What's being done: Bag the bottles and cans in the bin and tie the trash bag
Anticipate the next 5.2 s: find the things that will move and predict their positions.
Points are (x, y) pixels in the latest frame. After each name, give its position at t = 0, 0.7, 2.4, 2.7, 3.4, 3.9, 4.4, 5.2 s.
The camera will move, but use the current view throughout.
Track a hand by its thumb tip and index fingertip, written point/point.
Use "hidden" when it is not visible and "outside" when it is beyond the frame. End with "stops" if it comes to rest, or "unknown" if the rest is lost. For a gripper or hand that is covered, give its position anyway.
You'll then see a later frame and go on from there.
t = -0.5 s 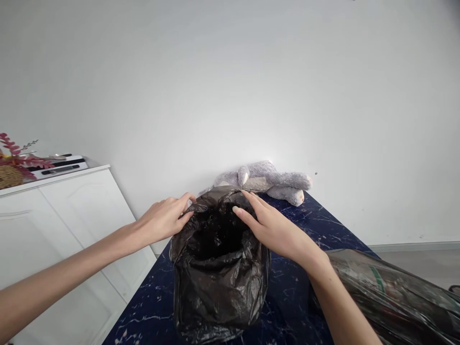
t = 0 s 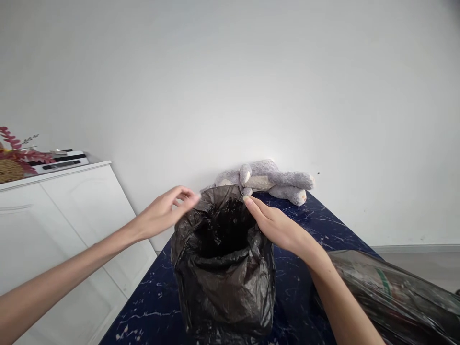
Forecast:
small bin with black liner: (224, 264) (224, 266) (227, 259) (229, 260) (232, 256) (229, 256) (224, 244) (243, 222)
left hand: (201, 200)/(196, 200) (208, 220)/(198, 209) (204, 265)/(183, 207) (215, 281)/(198, 226) (208, 280)/(214, 256) (205, 256)/(208, 248) (205, 257)/(209, 258) (206, 257)/(210, 264)
right hand: (244, 199)/(242, 197) (252, 202)/(249, 202) (246, 216)/(255, 204) (247, 266)/(254, 203) (249, 263)/(245, 200) (227, 270)/(235, 281) (222, 255)/(229, 267) (248, 219)/(237, 211)

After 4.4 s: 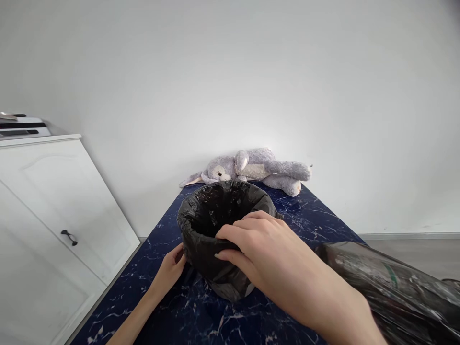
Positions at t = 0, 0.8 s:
small bin with black liner: (225, 238) (245, 211)
right hand: (223, 251)/(232, 266) (251, 207)/(238, 198)

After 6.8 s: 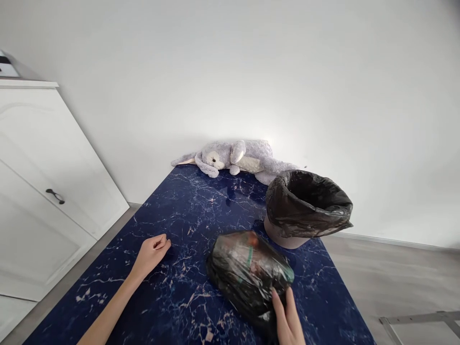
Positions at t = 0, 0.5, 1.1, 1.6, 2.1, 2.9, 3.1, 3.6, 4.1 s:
black trash bag of bottles and cans: (249, 278) (227, 269) (230, 259) (226, 239) (201, 249) (197, 266) (194, 272) (194, 305) (203, 305)
left hand: (172, 241)/(154, 248) (174, 241)/(157, 251) (173, 241)/(155, 252) (165, 241)/(149, 258) (205, 239)/(201, 225) (183, 267)/(181, 240) (171, 278)/(174, 254) (178, 329)/(176, 312) unknown
right hand: (267, 308)/(269, 291) (253, 259)/(256, 254) (251, 231)/(253, 232) (234, 219)/(224, 212) (217, 225)/(197, 225) (224, 220)/(232, 218) (229, 209)/(234, 210) (212, 330)/(219, 325) (232, 289)/(235, 308)

